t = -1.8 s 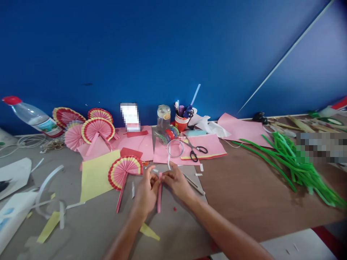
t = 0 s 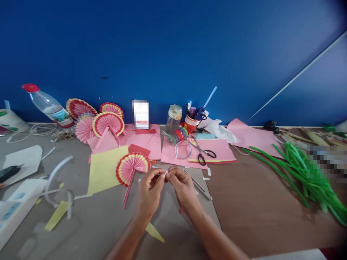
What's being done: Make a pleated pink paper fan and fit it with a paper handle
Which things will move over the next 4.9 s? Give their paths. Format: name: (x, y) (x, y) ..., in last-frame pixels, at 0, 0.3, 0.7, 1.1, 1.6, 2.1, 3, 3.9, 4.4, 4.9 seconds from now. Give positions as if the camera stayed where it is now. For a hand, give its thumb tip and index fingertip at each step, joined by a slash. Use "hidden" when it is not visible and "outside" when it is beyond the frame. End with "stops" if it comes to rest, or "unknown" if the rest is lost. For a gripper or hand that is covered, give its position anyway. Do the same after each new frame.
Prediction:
narrow pink paper handle strip: (165, 174) (166, 174) (164, 170) (165, 173) (166, 173) (164, 171) (162, 167) (165, 171) (163, 168) (167, 174)
left hand: (165, 174)/(167, 174) (165, 175)/(167, 174) (165, 174)/(166, 175) (164, 174)/(165, 174) (164, 174)/(165, 173) (163, 174)/(165, 174) (161, 173)/(163, 171) (157, 169)/(159, 169) (163, 177)/(168, 174) (163, 177)/(168, 175)
right hand: (167, 174)/(168, 179) (166, 174)/(167, 180) (167, 173)/(168, 181) (168, 174)/(167, 180) (169, 173)/(167, 179) (167, 171)/(165, 177) (165, 173)/(162, 175) (184, 164)/(181, 162) (170, 176)/(166, 178) (169, 174)/(167, 178)

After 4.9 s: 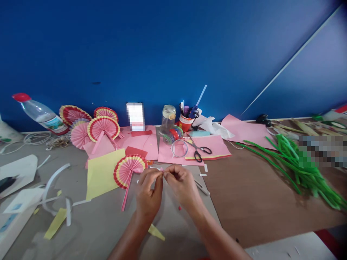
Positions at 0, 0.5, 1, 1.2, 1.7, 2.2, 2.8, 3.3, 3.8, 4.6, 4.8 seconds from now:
narrow pink paper handle strip: (163, 173) (162, 176) (163, 175) (162, 175) (166, 175) (177, 192) (173, 187) (146, 190) (145, 193) (138, 194) (132, 176)
pleated pink paper fan with red and yellow rim: (130, 170) (130, 170) (130, 170) (130, 170) (130, 170) (130, 170) (130, 170) (130, 170) (131, 170) (130, 162) (130, 157)
white tape backing strip: hidden hidden hidden hidden (186, 165) (195, 171) (166, 212) stops
left hand: (160, 176)/(164, 174) (161, 175)/(164, 176) (160, 174)/(164, 175) (160, 173)/(163, 175) (152, 168)/(152, 172) (165, 176)/(164, 182) (155, 181)/(155, 174) (142, 185)/(143, 190) (137, 182)/(138, 185) (135, 179)/(134, 183) (132, 173)/(132, 175)
right hand: (165, 173)/(164, 177) (168, 174)/(164, 178) (167, 171)/(164, 176) (167, 172)/(164, 176) (195, 163)/(193, 164) (184, 172)/(179, 169) (162, 183)/(166, 189) (140, 194)/(142, 200) (150, 166)/(150, 162) (144, 162)/(145, 161) (144, 160)/(145, 159)

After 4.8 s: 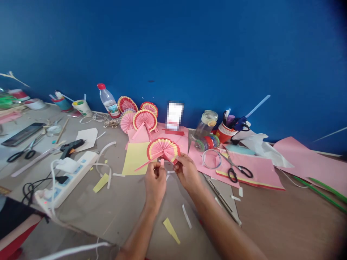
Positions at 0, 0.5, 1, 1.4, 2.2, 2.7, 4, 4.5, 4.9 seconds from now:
narrow pink paper handle strip: (162, 168) (166, 177) (168, 171) (171, 169) (171, 167) (168, 168) (166, 176) (170, 169) (181, 177)
pleated pink paper fan with red and yellow rim: (163, 150) (165, 148) (167, 146) (169, 146) (169, 144) (169, 146) (176, 173) (182, 179) (187, 183)
left hand: (163, 165)/(162, 167) (169, 164)/(166, 165) (172, 161)/(166, 161) (175, 160)/(170, 159) (174, 158)/(169, 155) (173, 161)/(170, 154) (172, 178)/(176, 171) (171, 171)/(174, 166) (173, 181)/(179, 179)
right hand: (176, 157)/(177, 156) (179, 156)/(182, 159) (180, 155)/(183, 159) (181, 154)/(184, 158) (179, 155)/(181, 156) (180, 155)/(184, 158) (179, 183)/(173, 174) (183, 173)/(185, 177) (189, 173)/(191, 178)

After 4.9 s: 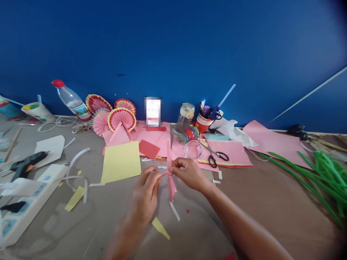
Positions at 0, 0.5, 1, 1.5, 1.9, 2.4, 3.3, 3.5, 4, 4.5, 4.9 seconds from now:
narrow pink paper handle strip: (163, 175) (169, 173) (173, 173) (173, 172) (173, 171) (173, 168) (164, 170) (160, 169) (160, 169) (153, 176) (160, 170)
pleated pink paper fan with red and yellow rim: (171, 179) (174, 170) (176, 166) (176, 165) (176, 164) (174, 170) (167, 168) (166, 158) (162, 161) (171, 164) (167, 152)
left hand: (156, 180)/(162, 177) (158, 180)/(164, 180) (161, 182)/(166, 183) (161, 185)/(168, 182) (162, 183)/(170, 183) (165, 178)/(172, 177) (160, 173)/(165, 173) (159, 169)/(162, 166) (158, 170)/(160, 176) (152, 173)/(156, 177) (157, 172)/(162, 166)
right hand: (172, 169)/(174, 173) (178, 165)/(178, 169) (179, 164)/(180, 169) (179, 165)/(179, 169) (180, 164)/(180, 169) (179, 163)/(179, 167) (174, 164)/(172, 159) (170, 171)/(170, 168) (172, 176)/(171, 179) (183, 164)/(185, 166) (179, 172)/(175, 178)

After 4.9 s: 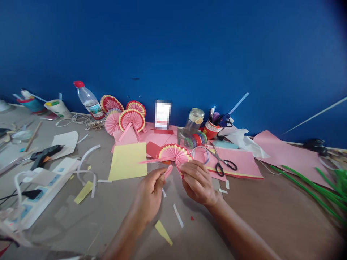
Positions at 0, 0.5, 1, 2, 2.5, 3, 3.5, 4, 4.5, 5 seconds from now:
narrow pink paper handle strip: (168, 173) (171, 167) (172, 166) (171, 183) (166, 176) (174, 182) (175, 171) (165, 163) (199, 166) (197, 164)
pleated pink paper fan with red and yellow rim: (176, 156) (176, 155) (176, 155) (175, 156) (174, 157) (177, 155) (178, 154) (165, 147) (189, 145) (191, 142)
left hand: (165, 175)/(169, 169) (169, 171)/(174, 162) (171, 167)/(174, 161) (175, 168)/(176, 161) (170, 167)/(172, 167) (178, 168)/(182, 165) (181, 172)/(177, 161) (170, 167)/(164, 154) (161, 166)/(159, 163) (186, 158)/(185, 162)
right hand: (186, 177)/(183, 182) (187, 176)/(183, 183) (187, 176)/(183, 183) (184, 178)/(180, 182) (186, 176)/(182, 180) (185, 177)/(180, 180) (183, 184)/(175, 176) (186, 161)/(172, 165) (197, 152)/(197, 155) (195, 151)/(194, 154)

